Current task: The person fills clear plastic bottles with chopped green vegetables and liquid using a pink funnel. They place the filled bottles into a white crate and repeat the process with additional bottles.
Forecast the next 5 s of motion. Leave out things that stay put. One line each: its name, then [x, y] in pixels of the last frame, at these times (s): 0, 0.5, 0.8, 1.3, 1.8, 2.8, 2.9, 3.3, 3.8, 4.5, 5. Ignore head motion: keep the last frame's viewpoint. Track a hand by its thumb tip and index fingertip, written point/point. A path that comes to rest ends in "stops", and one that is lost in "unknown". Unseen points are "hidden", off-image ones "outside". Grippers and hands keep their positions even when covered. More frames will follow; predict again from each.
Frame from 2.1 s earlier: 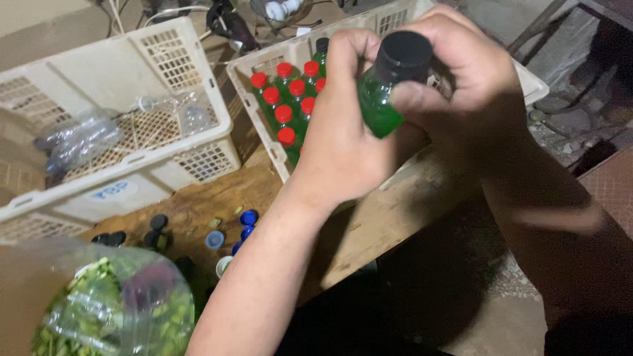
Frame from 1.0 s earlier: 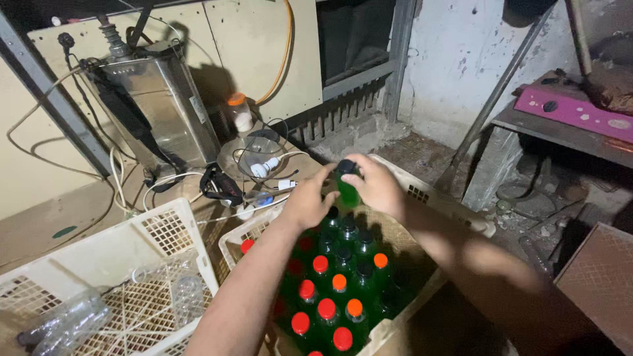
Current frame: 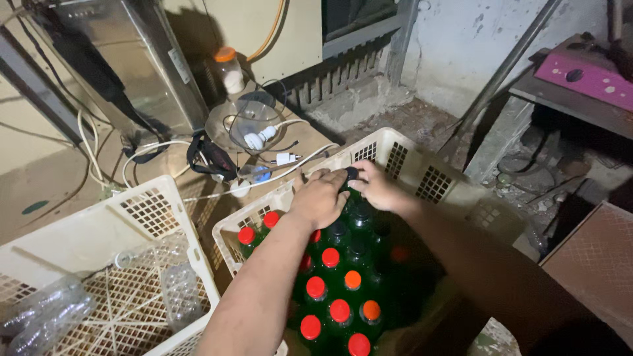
green-filled bottle with black cap: [350, 184] [351, 180] [352, 183] [367, 180] stops
clear plastic bottle with black neck ring: hidden hidden hidden hidden hidden hidden hidden hidden outside [34, 332] outside
left hand: [345, 196]/[344, 175] [340, 194]/[340, 165] [342, 192]/[340, 165] [269, 159]/[257, 136] [85, 222]/[76, 199] outside outside outside outside [46, 351]/[24, 320] outside
right hand: [348, 182]/[347, 168] [356, 192]/[360, 177] [357, 191]/[358, 177] [372, 155]/[382, 137] [188, 221]/[188, 190] outside outside outside outside/[45, 347] outside/[32, 308] outside

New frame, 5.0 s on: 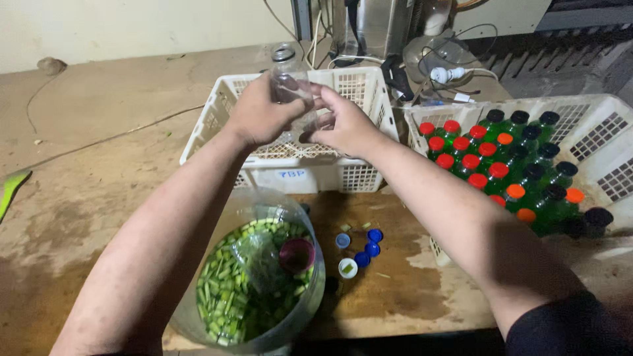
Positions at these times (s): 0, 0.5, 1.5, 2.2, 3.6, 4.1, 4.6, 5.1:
clear plastic bottle with black neck ring: [288, 91] [254, 150] [196, 232] [209, 231] [219, 270] [202, 272] [213, 284] [220, 286]
pink funnel: [297, 254] [297, 254] [301, 259] [277, 252] [271, 226] [263, 234] [265, 218] [258, 221]
left hand: [304, 106]/[291, 92] [267, 174]/[254, 135] [217, 245]/[183, 216] [225, 246]/[191, 220] [217, 295]/[228, 213] [212, 298]/[214, 221] [233, 303]/[241, 249] [242, 306]/[246, 258]
right hand: [312, 140]/[301, 86] [265, 201]/[256, 131] [287, 252]/[282, 253] [268, 250]/[269, 242] [253, 235]/[255, 211] [255, 244]/[238, 228] [269, 231]/[245, 205] [262, 257]/[235, 213]

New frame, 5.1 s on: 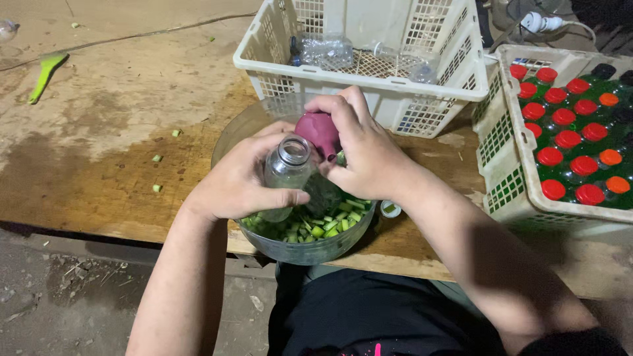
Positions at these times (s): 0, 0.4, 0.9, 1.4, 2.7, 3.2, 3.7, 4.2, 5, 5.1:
clear plastic bottle with black neck ring: [285, 178] [274, 173] [258, 158] [257, 157] [279, 183] [278, 163] [269, 157] [283, 167] [250, 150] [251, 150]
pink funnel: [318, 133] [317, 126] [300, 129] [298, 126] [337, 148] [315, 140] [345, 137] [333, 107] [251, 97] [256, 97]
clear plastic scoop cup: [322, 195] [322, 195] [322, 195] [322, 195] [322, 195] [322, 195] [322, 195] [322, 195] [305, 189] [306, 190]
left hand: [304, 202]/[314, 156] [294, 183]/[303, 151] [269, 148]/[279, 129] [262, 140]/[276, 127] [297, 209]/[314, 153] [300, 190]/[305, 133] [300, 183]/[296, 128] [302, 186]/[278, 139] [278, 157]/[244, 111] [280, 154]/[243, 112]
right hand: [323, 165]/[310, 105] [319, 154]/[335, 93] [330, 143]/[342, 128] [326, 138]/[343, 102] [352, 118]/[342, 124] [336, 148]/[323, 126] [366, 122]/[340, 113] [349, 85]/[324, 73] [304, 176]/[312, 165] [291, 174]/[297, 162]

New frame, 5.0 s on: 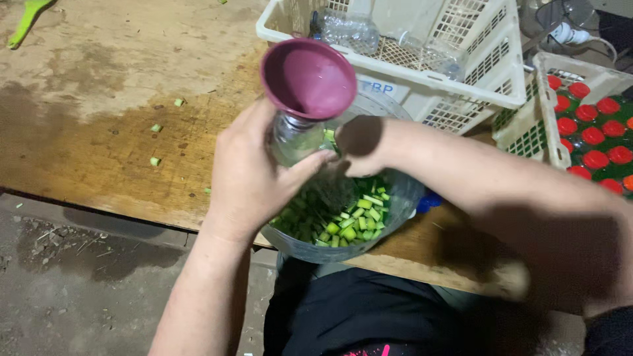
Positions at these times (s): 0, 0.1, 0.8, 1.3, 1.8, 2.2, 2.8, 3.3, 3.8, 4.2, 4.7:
clear plastic bottle with black neck ring: [298, 143] [297, 143] [289, 133] [274, 130] [270, 145] [300, 149] [309, 153] [308, 156] stops
pink funnel: [308, 81] [311, 82] [308, 73] [270, 63] [227, 58] [289, 75] [311, 95] [312, 97] [311, 96] [307, 95] [311, 102]
clear plastic scoop cup: [335, 186] [336, 188] [337, 182] [329, 173] [349, 126] [403, 92] [403, 69] [400, 52] [402, 53] [400, 53] [397, 39]
left hand: [328, 155]/[298, 97] [330, 151]/[294, 98] [325, 141]/[279, 82] [312, 136]/[277, 100] [305, 141]/[270, 98] [332, 152]/[298, 96] [337, 164]/[306, 102] [337, 167]/[308, 104] [337, 166]/[308, 105] [337, 168]/[307, 107] [337, 172]/[309, 107]
right hand: [332, 171]/[340, 159] [317, 167]/[322, 154] [312, 168]/[301, 147] [322, 179]/[297, 148] [364, 163]/[346, 93] [401, 142]/[403, 45] [396, 126]/[406, 11] [402, 105]/outside [403, 109]/outside [403, 105]/outside [399, 97]/outside

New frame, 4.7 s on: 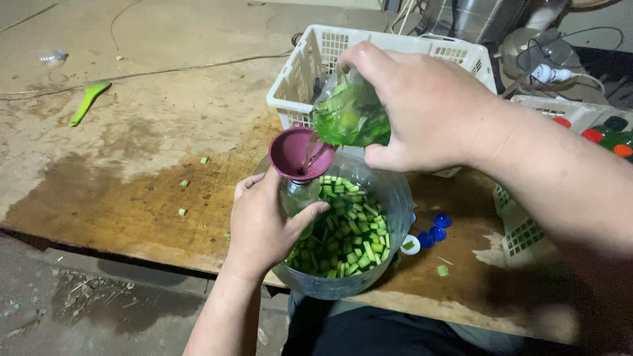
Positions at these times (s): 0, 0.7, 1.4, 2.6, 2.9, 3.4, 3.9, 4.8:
pink funnel: [302, 154] [301, 154] [299, 154] [297, 152] [300, 154] [303, 155] [281, 146] [277, 141]
clear plastic scoop cup: [351, 111] [350, 112] [352, 114] [357, 109] [353, 109] [352, 110] [367, 142] [355, 183]
left hand: [327, 210]/[300, 158] [328, 209]/[301, 162] [325, 206]/[302, 165] [325, 202]/[265, 166] [326, 204]/[268, 169] [326, 207]/[266, 171] [319, 194]/[263, 161] [318, 190]/[263, 155]
right hand: [367, 148]/[349, 57] [366, 152]/[344, 61] [368, 150]/[342, 62] [367, 145]/[345, 54] [367, 145]/[341, 53] [365, 147]/[337, 55] [356, 176]/[371, 105] [356, 214]/[344, 140]

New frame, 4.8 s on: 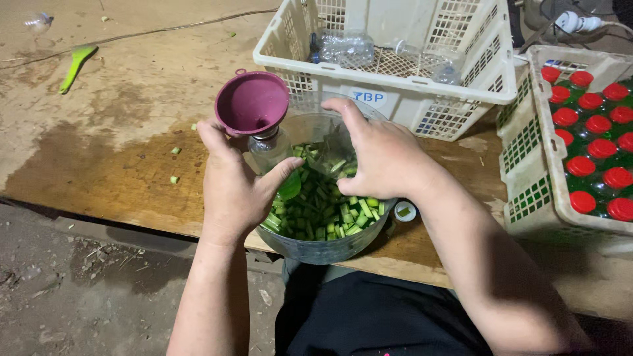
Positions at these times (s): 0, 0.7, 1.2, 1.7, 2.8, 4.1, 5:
clear plastic bottle with black neck ring: [274, 159] [274, 161] [271, 162] [272, 162] [276, 171] [273, 172] [278, 168]
pink funnel: [251, 104] [254, 104] [253, 104] [256, 105] [279, 116] [265, 115] [267, 113]
clear plastic scoop cup: [341, 150] [340, 153] [341, 153] [341, 152] [332, 75] [348, 143] [344, 161]
left hand: [300, 158]/[236, 120] [299, 161]/[242, 119] [300, 160]/[239, 116] [301, 167]/[266, 117] [302, 176]/[277, 132] [300, 176]/[270, 129] [306, 174]/[276, 128]
right hand: [343, 183]/[329, 104] [343, 187]/[336, 115] [343, 186]/[335, 110] [342, 183]/[339, 114] [345, 117]/[329, 19] [338, 161]/[361, 86] [344, 188]/[340, 138]

